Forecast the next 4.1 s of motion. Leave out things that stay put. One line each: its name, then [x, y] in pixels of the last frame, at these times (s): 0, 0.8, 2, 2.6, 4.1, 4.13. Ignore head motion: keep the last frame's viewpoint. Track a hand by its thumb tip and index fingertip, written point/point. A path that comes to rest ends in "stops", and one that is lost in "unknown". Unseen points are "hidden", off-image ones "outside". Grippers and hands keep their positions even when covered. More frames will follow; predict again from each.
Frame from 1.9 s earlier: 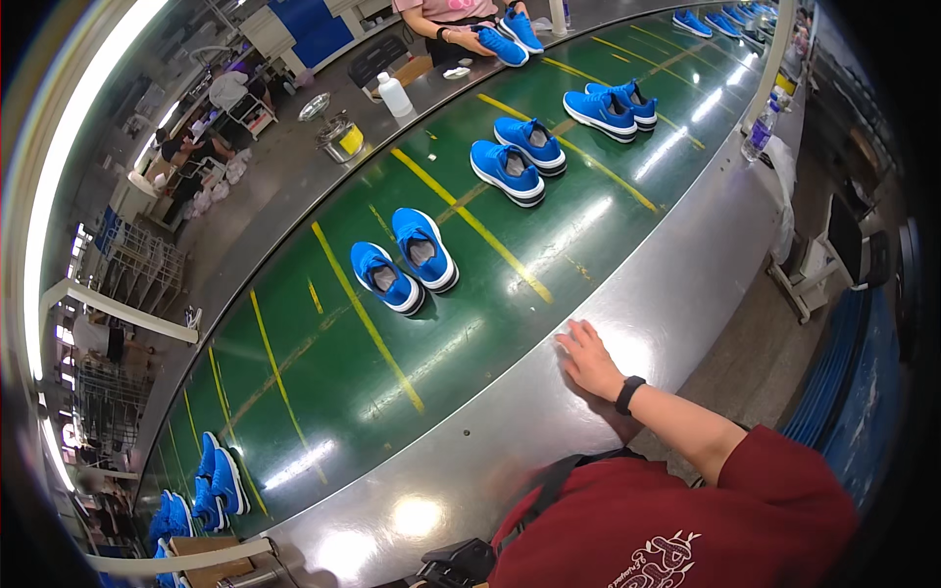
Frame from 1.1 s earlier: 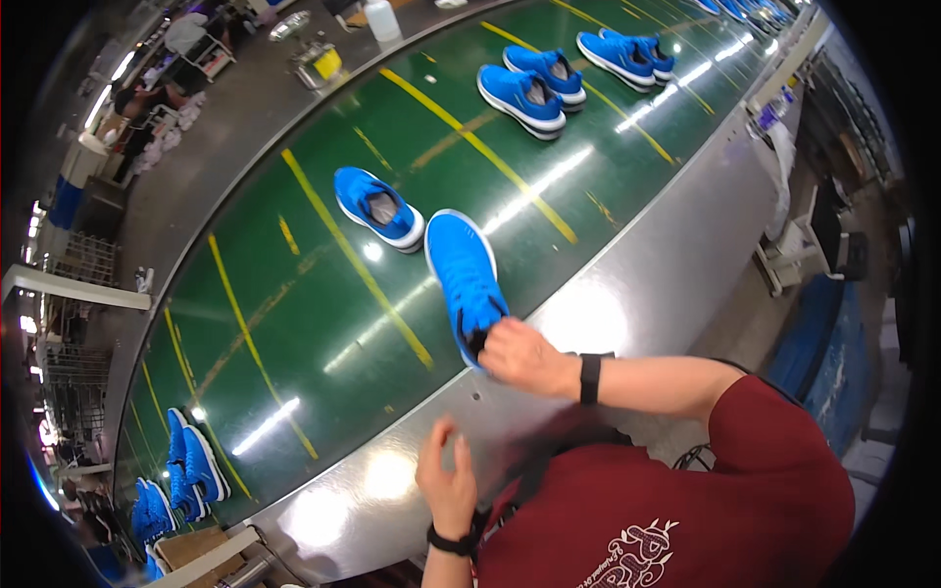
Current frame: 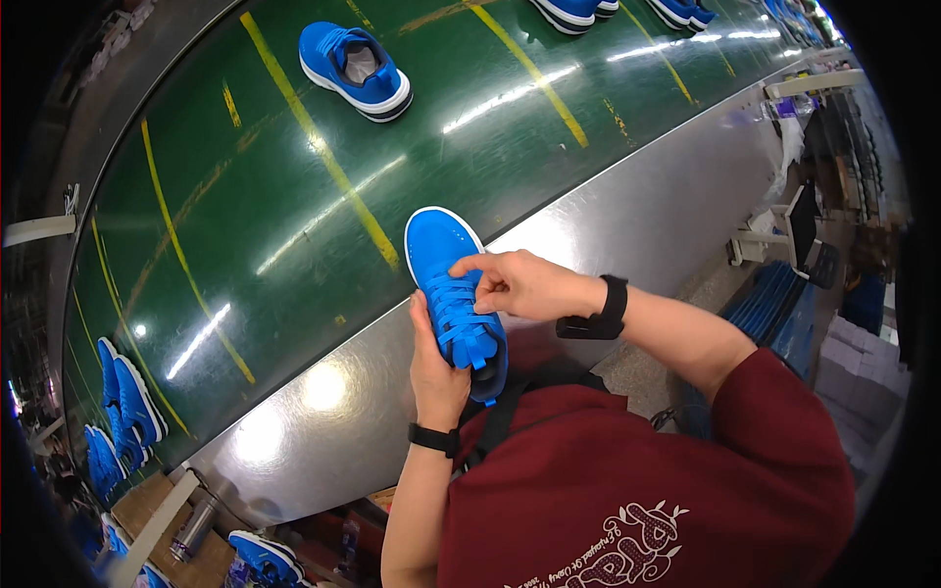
blue sneaker with white sole: [454, 298] [433, 302] [493, 160] [403, 16] [401, 37] [401, 37]
blue sneaker with white sole: [137, 400] [137, 400] [137, 400] [137, 400] [142, 380] [142, 379]
left hand: [468, 340]/[411, 295] [460, 355]/[395, 323] [405, 357]/[357, 329] [416, 349]/[366, 323] [173, 409]/[161, 410] [170, 408]/[158, 409]
right hand: [481, 310]/[455, 276] [482, 311]/[471, 285] [545, 218]/[536, 158] [469, 39]/[474, 7] [404, 377]/[399, 340] [403, 378]/[399, 341]

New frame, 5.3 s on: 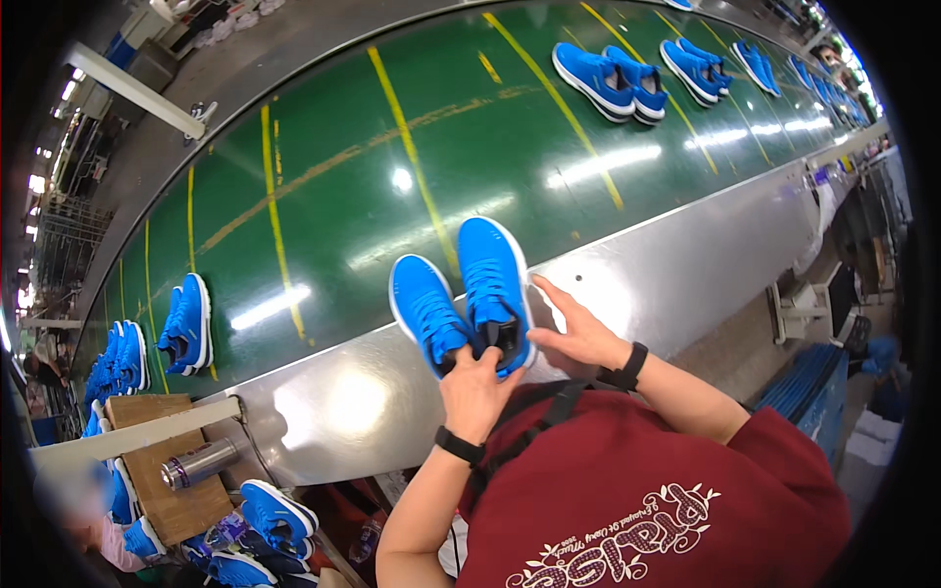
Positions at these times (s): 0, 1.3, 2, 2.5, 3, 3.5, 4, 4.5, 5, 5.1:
blue sneaker with white sole: [429, 313] [448, 338] [443, 337] [442, 336] [433, 344] [435, 351] [424, 349] [430, 349] stops
blue sneaker with white sole: [494, 291] [460, 320] stops
left hand: [519, 372]/[496, 355] [498, 366]/[455, 333] [493, 365]/[457, 335] [492, 367]/[451, 338] [487, 363]/[444, 339] [487, 367]/[443, 341] [484, 364]/[438, 343] [480, 368]/[440, 341] stops
right hand: [538, 329]/[542, 277] [506, 354]/[494, 345] [484, 343]/[477, 326] [458, 291]/[435, 273] [481, 369]/[454, 360] [442, 343]/[423, 327] [482, 364]/[457, 345] [479, 349]/[441, 314] [478, 350]/[454, 329] [480, 352]/[456, 332]

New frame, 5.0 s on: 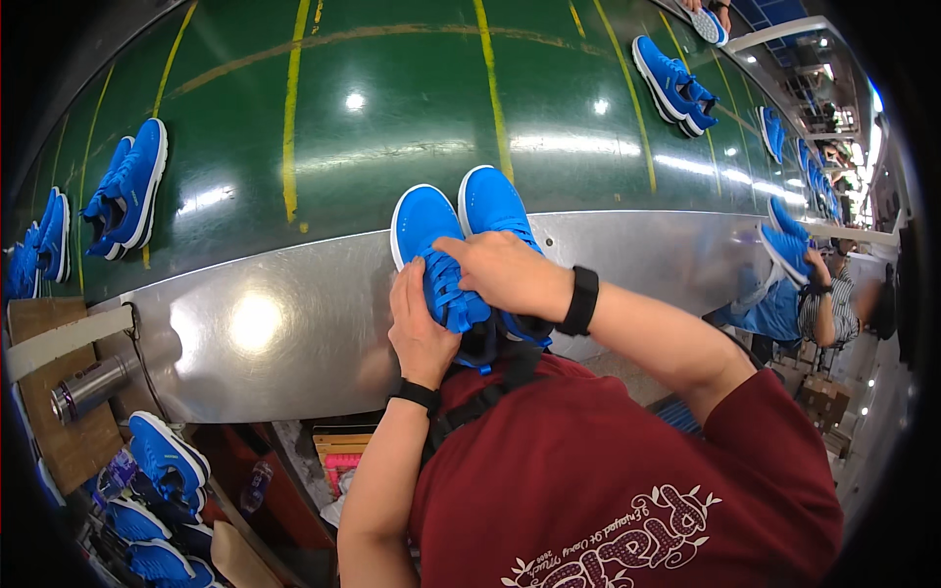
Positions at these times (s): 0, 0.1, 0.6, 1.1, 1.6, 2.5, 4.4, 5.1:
blue sneaker with white sole: [440, 270] [444, 269] [435, 268] [430, 267] [430, 267] [417, 280] [583, 51] [591, 58]
blue sneaker with white sole: [498, 228] [498, 228] [498, 228] [498, 228] [498, 228] [498, 228] [638, 61] [636, 70]
left hand: [453, 306]/[421, 259] [453, 306]/[422, 260] [458, 308]/[420, 263] [456, 313]/[418, 269] [433, 320]/[449, 279] [392, 281]/[390, 259] [426, 319]/[380, 283] [429, 308]/[385, 274]
right hand: [470, 283]/[448, 250] [473, 285]/[446, 255] [471, 277]/[441, 253] [456, 285]/[429, 261] [514, 251]/[498, 223] [430, 377]/[425, 344] [574, 115]/[595, 78] [527, 311]/[527, 271]

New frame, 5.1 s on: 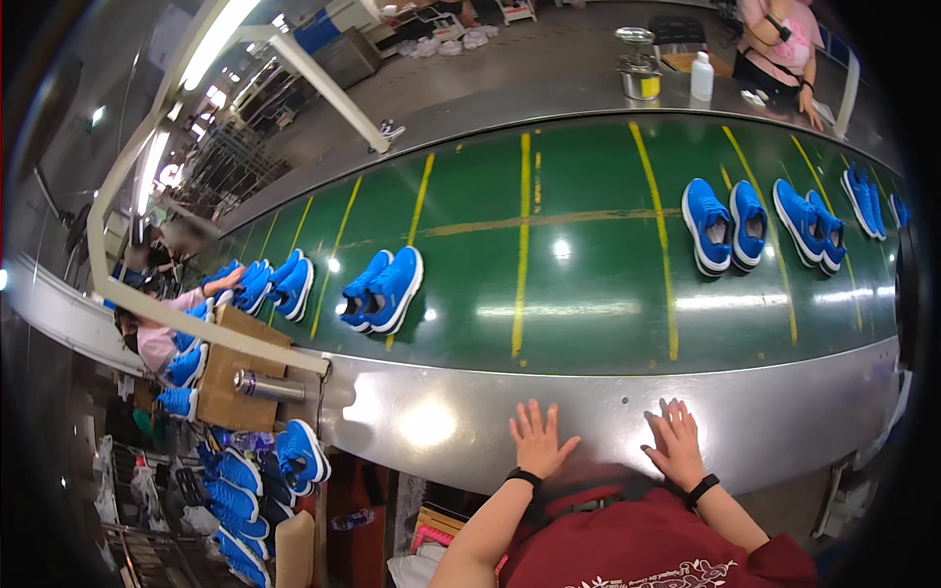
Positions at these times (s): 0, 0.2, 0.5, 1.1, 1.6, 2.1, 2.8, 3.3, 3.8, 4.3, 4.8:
blue sneaker with white sole: [366, 287] [366, 287] [366, 287] [370, 287] [399, 326] [480, 403] [493, 408] stops
blue sneaker with white sole: [394, 290] [394, 290] [394, 290] [405, 288] [436, 310] [543, 394] [549, 420] [546, 420] [547, 420] [545, 411] [549, 419]
left hand: [577, 438]/[552, 405] [577, 434]/[554, 403] [533, 414]/[523, 384] [404, 330]/[395, 306] [450, 346]/[434, 335] [534, 461]/[526, 442] [541, 460]/[554, 448] [539, 467]/[553, 447] [543, 470]/[555, 450] [545, 468]/[557, 448] [520, 436]/[524, 418]
right hand: [649, 452]/[653, 418] [634, 448]/[642, 412] [636, 447]/[649, 412] [625, 445]/[651, 410] [622, 449]/[647, 411] [546, 437]/[571, 393] [563, 455]/[574, 417] [561, 449]/[557, 430] [558, 447]/[552, 423] [563, 434]/[551, 416] [554, 463]/[579, 411]

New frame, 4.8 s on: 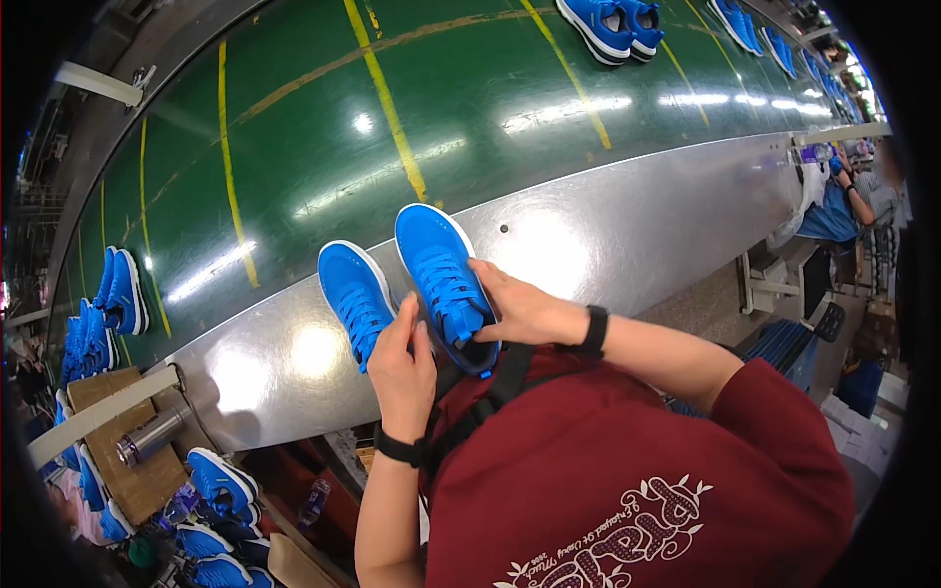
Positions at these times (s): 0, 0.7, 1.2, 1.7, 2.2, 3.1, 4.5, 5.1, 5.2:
blue sneaker with white sole: [360, 306] [360, 306] [360, 306] [360, 306] [360, 306] [360, 306] [344, 328] [323, 327] [324, 327]
blue sneaker with white sole: [447, 285] [443, 282] [441, 284] [438, 285] [437, 289] [429, 287] [417, 273] stops
left hand: [420, 323]/[412, 299] [432, 313]/[426, 298] [425, 322]/[432, 301] [434, 323]/[427, 301] [434, 326]/[432, 310] [461, 346]/[459, 311] [397, 350]/[349, 312] [398, 343]/[337, 314] [395, 342]/[338, 315]
right hand: [477, 335]/[472, 258] [472, 318]/[467, 253] [467, 321]/[462, 256] [474, 316]/[459, 257] [470, 318]/[454, 258] [469, 319]/[452, 259] [396, 330]/[379, 300] [375, 357]/[337, 340] [384, 355]/[349, 336]

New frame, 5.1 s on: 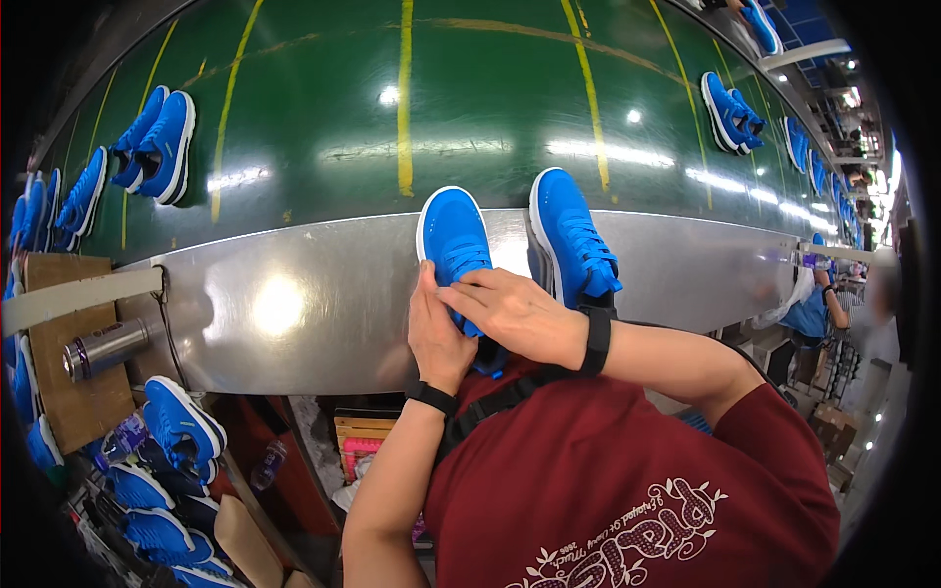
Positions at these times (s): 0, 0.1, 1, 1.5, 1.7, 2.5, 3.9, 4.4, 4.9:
blue sneaker with white sole: [457, 268] [454, 268] [454, 277] [474, 268] [516, 244] [586, 239] [665, 87] stops
blue sneaker with white sole: [573, 243] [573, 243] [573, 243] [568, 249] [571, 245] [625, 236] [696, 102] stops
left hand: [470, 313]/[427, 263] [468, 311]/[426, 264] [461, 314]/[431, 264] [472, 309]/[447, 250] [516, 288]/[473, 227] [495, 271]/[461, 235] [509, 294]/[469, 257] [397, 254]/[372, 227] [226, 195]/[187, 176]
right hand: [472, 318]/[443, 289] [479, 320]/[451, 289] [462, 217]/[447, 202] [570, 348]/[568, 313] [550, 343]/[541, 302] [575, 317]/[589, 288] [570, 312]/[572, 276] [568, 303]/[574, 271] [550, 304]/[570, 268]

